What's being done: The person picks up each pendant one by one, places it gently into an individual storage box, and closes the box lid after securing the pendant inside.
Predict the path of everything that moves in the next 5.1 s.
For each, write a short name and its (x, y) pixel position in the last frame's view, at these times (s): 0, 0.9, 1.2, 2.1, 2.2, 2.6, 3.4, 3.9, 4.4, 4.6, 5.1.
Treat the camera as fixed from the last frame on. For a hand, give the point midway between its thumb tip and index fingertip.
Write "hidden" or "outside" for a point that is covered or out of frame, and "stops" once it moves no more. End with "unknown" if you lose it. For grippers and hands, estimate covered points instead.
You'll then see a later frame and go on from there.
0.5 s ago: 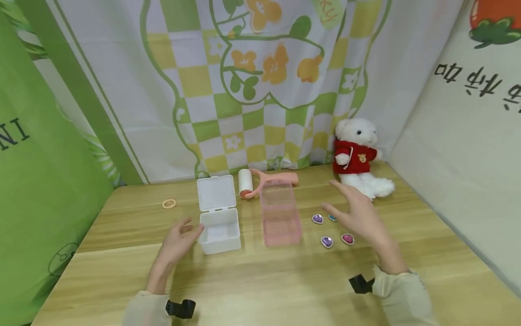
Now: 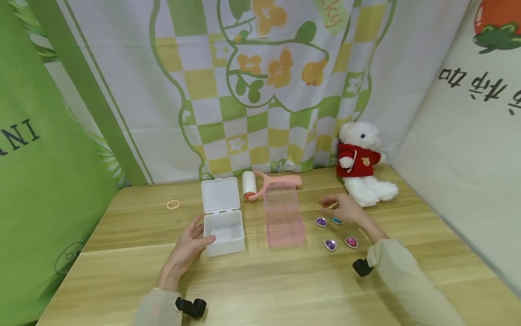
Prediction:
purple gem pendant: (321, 222) (319, 221) (319, 218) (301, 208) (295, 208) (271, 210) (225, 222) (213, 235) hidden hidden hidden
right hand: (322, 207) (321, 219) (321, 216) (305, 205) (300, 204) (275, 206) (229, 219) (217, 229) (221, 236) stops

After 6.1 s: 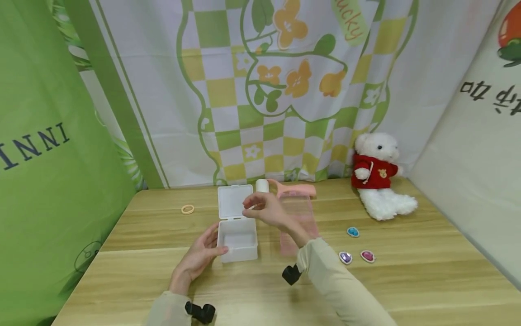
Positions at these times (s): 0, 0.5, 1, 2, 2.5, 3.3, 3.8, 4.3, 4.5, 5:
blue gem pendant: (353, 232) (353, 232) (353, 232) (353, 232) (352, 230) (350, 222) (331, 215) (304, 214) (295, 213) (276, 215)
right hand: (248, 208) (288, 200) (326, 208) (354, 226) (353, 230) (351, 218) (334, 210) (306, 210) (297, 209) (278, 209)

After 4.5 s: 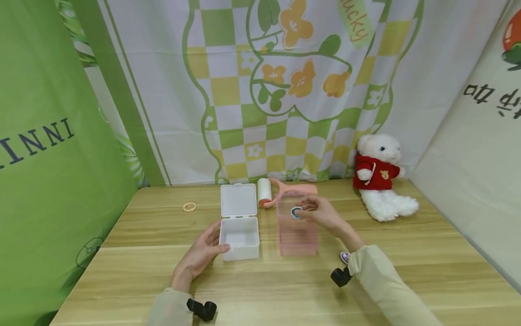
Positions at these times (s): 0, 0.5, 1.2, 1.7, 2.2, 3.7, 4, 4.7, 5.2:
blue gem pendant: (297, 213) (279, 214) (250, 219) (233, 228) (236, 235) (239, 241) stops
left hand: (231, 232) (231, 232) (231, 232) (231, 231) (230, 232) (226, 226) (240, 212) (290, 226) (291, 229)
right hand: (299, 208) (280, 209) (252, 215) (236, 224) (238, 232) (250, 222) (290, 210) (365, 234) (370, 246)

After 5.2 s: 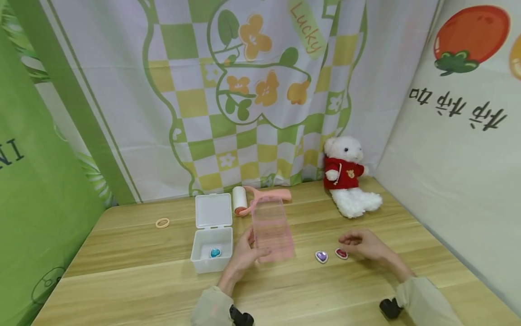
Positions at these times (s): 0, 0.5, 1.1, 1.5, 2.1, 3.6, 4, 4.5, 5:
magenta gem pendant: (342, 254) (342, 250) (344, 246) (334, 234) (305, 218) (264, 240) (263, 244) stops
right hand: (342, 243) (341, 249) (341, 243) (333, 230) (306, 215) (266, 236) (266, 241) stops

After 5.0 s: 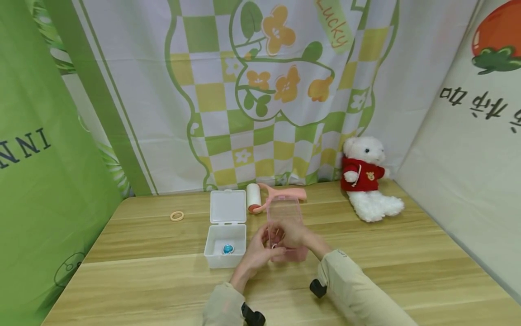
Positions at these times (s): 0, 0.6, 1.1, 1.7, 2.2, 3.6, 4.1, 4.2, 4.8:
purple gem pendant: (337, 260) (337, 260) (337, 260) (337, 260) (337, 260) (332, 244) (315, 229) (312, 227) (292, 224)
right hand: (281, 241) (295, 221) (320, 228) (339, 247) (338, 254) (334, 239) (318, 224) (315, 223) (295, 220)

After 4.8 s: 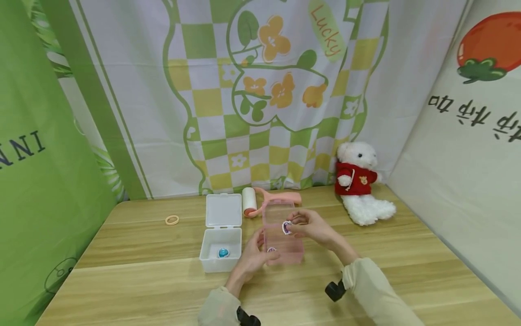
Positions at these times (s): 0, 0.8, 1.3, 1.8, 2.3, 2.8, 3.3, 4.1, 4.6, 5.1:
purple gem pendant: (287, 227) (280, 240) (283, 247) stops
left hand: (276, 237) (275, 237) (275, 237) (276, 237) (275, 231) (216, 224) (215, 240) (216, 241) (210, 236) (210, 241)
right hand: (291, 223) (282, 237) (286, 245) (287, 244) (275, 228) (254, 214) (247, 211) (244, 213) (242, 226) (240, 240)

